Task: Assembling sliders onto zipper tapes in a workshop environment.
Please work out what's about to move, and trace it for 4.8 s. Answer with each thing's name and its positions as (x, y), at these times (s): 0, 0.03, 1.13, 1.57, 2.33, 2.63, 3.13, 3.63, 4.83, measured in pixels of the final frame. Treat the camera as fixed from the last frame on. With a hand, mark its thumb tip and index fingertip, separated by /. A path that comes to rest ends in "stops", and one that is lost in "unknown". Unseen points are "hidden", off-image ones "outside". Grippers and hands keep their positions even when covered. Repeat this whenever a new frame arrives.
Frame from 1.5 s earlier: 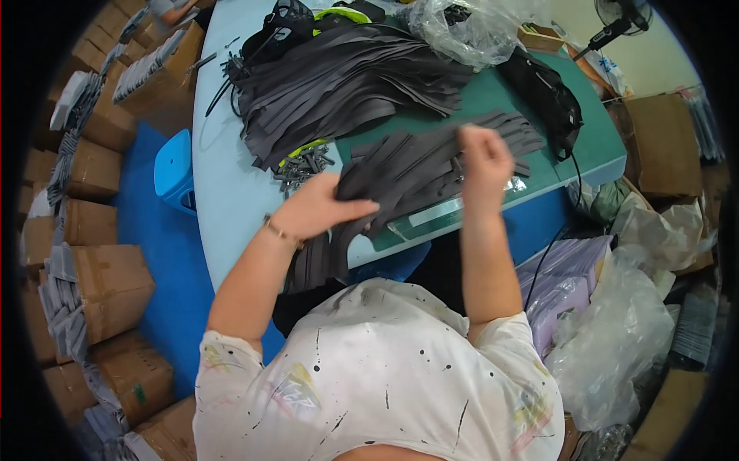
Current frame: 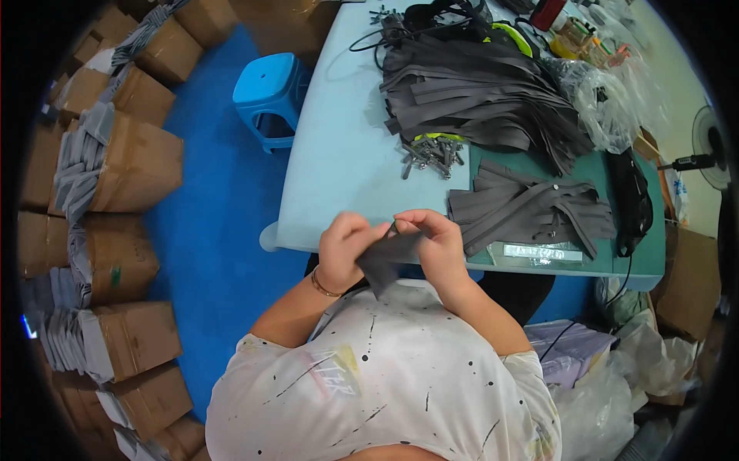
bundle of grey zipper tapes: (381, 258) (391, 268) (378, 178) (381, 182) (367, 173) (362, 172) (364, 173) (369, 176) (393, 180)
grey zipper tape: (395, 236) (396, 238) (392, 211) (388, 219) (396, 208) (393, 204) (394, 209) (399, 209) (410, 219)
metal zipper slider: hidden hidden (419, 180) (412, 183) (400, 173) (392, 165) (393, 169) (400, 172) (426, 183)
left hand: (388, 239)/(383, 220) (384, 245)/(383, 229) (401, 188)/(397, 181) (404, 197)/(403, 188) (390, 178)/(392, 183) (379, 170)/(385, 167) (384, 170)/(388, 156) (389, 175)/(395, 166) (416, 191)/(420, 190)
right hand: (404, 223)/(400, 216) (403, 222)/(398, 216) (427, 183)/(421, 177) (423, 192)/(414, 179) (418, 173)/(411, 155) (406, 179)/(399, 163) (404, 172)/(403, 169) (409, 181)/(408, 170) (435, 184)/(431, 174)

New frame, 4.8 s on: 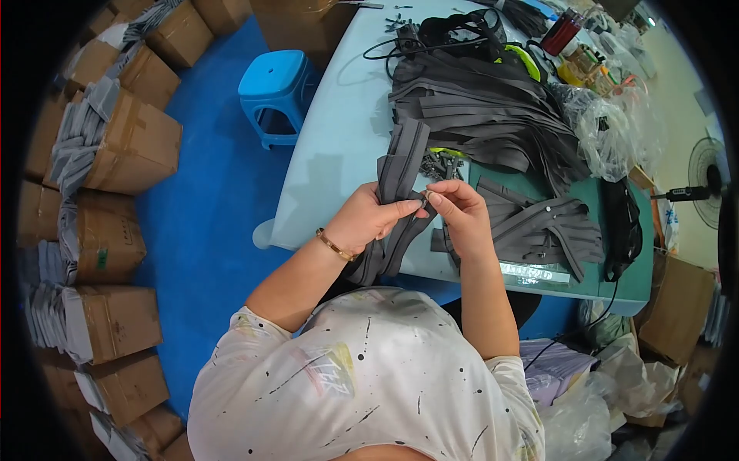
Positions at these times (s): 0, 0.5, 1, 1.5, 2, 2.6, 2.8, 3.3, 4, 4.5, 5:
bundle of grey zipper tapes: (393, 190) (393, 191) (397, 194) (399, 195) (401, 200) (404, 204) (407, 206) (399, 203) (371, 181) (371, 189) (372, 194)
grey zipper tape: (406, 230) (404, 231) (415, 238) (412, 237) (413, 241) (416, 241) (416, 243) (418, 242) (407, 228) (397, 238) (395, 243)
metal zipper slider: (425, 196) (423, 202) (422, 208) (428, 205) (427, 211) (432, 213) (432, 217) (428, 209) (400, 184) (402, 199) (401, 209)
left hand: (415, 203)/(418, 202) (417, 207)/(410, 208) (416, 213)/(412, 216) (418, 209)/(410, 216) (421, 213)/(414, 218) (421, 219)/(419, 219) (422, 221)/(422, 219) (422, 214)/(421, 210) (391, 183)/(401, 178) (392, 197)/(401, 194) (393, 209)/(398, 203)
right hand: (434, 198)/(431, 188) (430, 204)/(429, 193) (429, 212)/(428, 204) (437, 204)/(432, 202) (435, 210)/(434, 207) (440, 211)/(435, 209) (440, 215)/(437, 212) (435, 214)/(433, 205) (431, 192)/(431, 189) (411, 206)/(413, 205) (408, 219)/(410, 214)

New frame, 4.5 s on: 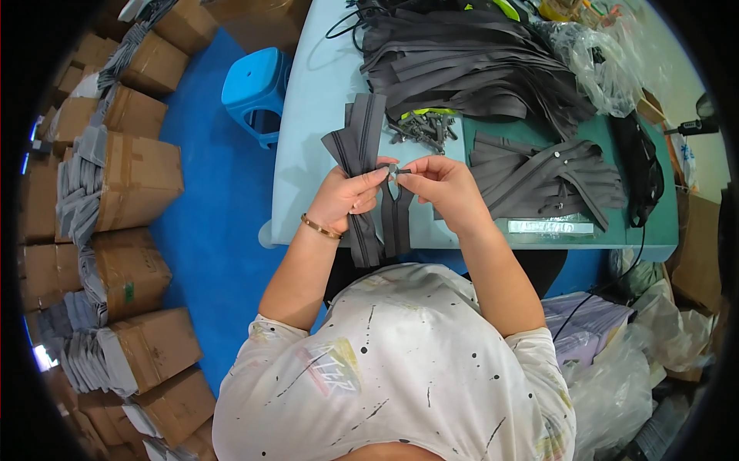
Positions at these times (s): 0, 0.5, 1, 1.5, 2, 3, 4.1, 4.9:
bundle of grey zipper tapes: (359, 167) (360, 172) (363, 175) (371, 176) (373, 181) (378, 181) (517, 171) (457, 160)
grey zipper tape: (396, 212) (393, 218) (388, 211) (392, 212) (391, 214) (391, 211) (563, 160) (525, 157)
left hand: (382, 170)/(392, 165) (386, 183)/(390, 176) (389, 184)/(383, 182) (395, 184)/(387, 188) (397, 189)/(388, 193) (400, 198)/(396, 192) (564, 164)/(550, 150) (486, 178)/(479, 174)
right hand: (403, 176)/(405, 175) (402, 191)/(404, 184) (404, 185)/(399, 169) (408, 181)/(402, 167) (407, 184)/(402, 171) (407, 193)/(413, 182) (602, 152)/(603, 156) (489, 143)/(506, 126)

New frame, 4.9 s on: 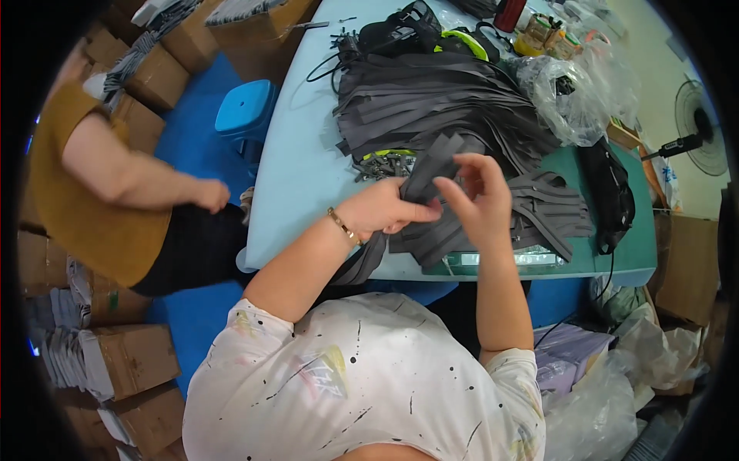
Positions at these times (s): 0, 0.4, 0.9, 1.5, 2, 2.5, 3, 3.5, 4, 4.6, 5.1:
bundle of grey zipper tapes: (410, 198) (337, 211) (313, 244) (312, 202) (324, 196) (327, 199) (308, 194) (319, 196) (323, 200) (322, 210) (325, 211)
grey zipper tape: hidden (374, 208) (334, 268) (331, 247) (342, 232) (345, 234) (334, 232) (340, 234) (338, 242) (342, 246) (345, 246)
metal zipper slider: hidden hidden hidden hidden (365, 179) (360, 195) (335, 185) (346, 193) (348, 204) (352, 206) (356, 207)
left hand: (435, 215)/(432, 211) (347, 206)/(356, 212) (337, 247)/(333, 234) (324, 195)/(330, 207) (347, 196)/(350, 197) (353, 199)/(354, 197) (328, 191)/(332, 177) (340, 196)/(345, 182) (340, 205)/(350, 194) (345, 211)/(348, 201) (347, 214)/(345, 210)
right hand: (439, 182)/(457, 165) (415, 195)/(421, 191) (351, 250)/(348, 241) (375, 181)/(373, 175) (367, 184)/(369, 179) (366, 199)/(364, 190) (371, 208)/(371, 198) (359, 200)/(363, 192) (355, 211)/(357, 209) (358, 214)/(358, 197) (362, 216)/(358, 201)

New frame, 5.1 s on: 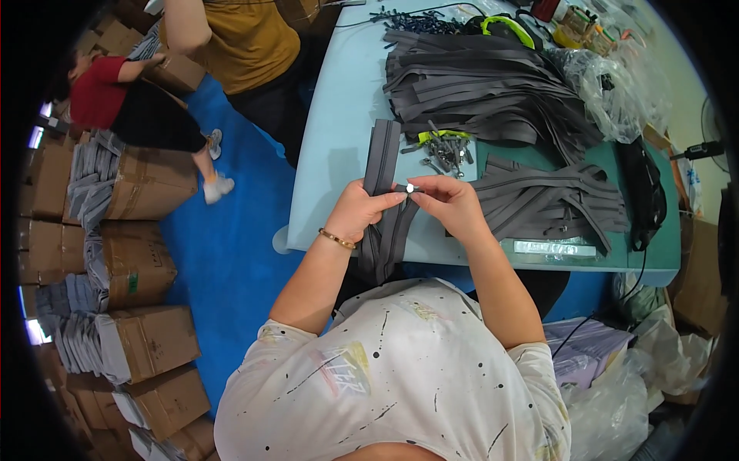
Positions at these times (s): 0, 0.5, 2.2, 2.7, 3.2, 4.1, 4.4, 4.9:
bundle of grey zipper tapes: (376, 190) (384, 196) (381, 203) (385, 202) (384, 204) (378, 205) (379, 188) (386, 200)
left hand: (401, 195)/(397, 191) (409, 203)/(405, 199) (403, 201)/(404, 200) (402, 205)/(402, 202) (401, 206)/(401, 204) (399, 206)/(398, 208) (400, 192)/(398, 194) (409, 208)/(406, 207)

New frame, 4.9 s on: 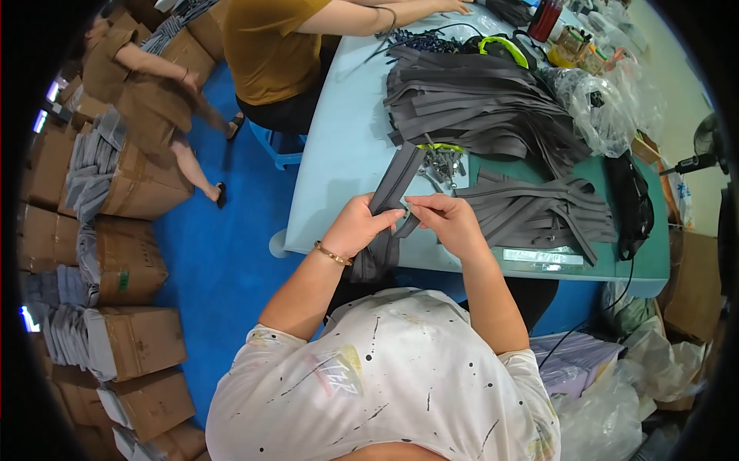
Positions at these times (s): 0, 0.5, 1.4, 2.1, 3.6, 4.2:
bundle of grey zipper tapes: (381, 206) (384, 207) (374, 215) (380, 218) (378, 223) (376, 222)
grey zipper tape: (398, 234) (397, 236) (397, 241) (391, 247) stops
left hand: (402, 214)/(399, 214) (399, 214)/(400, 214) (398, 218)/(392, 216) (399, 222)/(396, 226) (391, 229)/(393, 227) (393, 233)/(393, 215)
right hand: (414, 210)/(407, 200) (415, 214)/(408, 203) (409, 217)/(405, 201) (409, 217)/(405, 205) (403, 226)/(404, 220) (401, 228)/(403, 218)

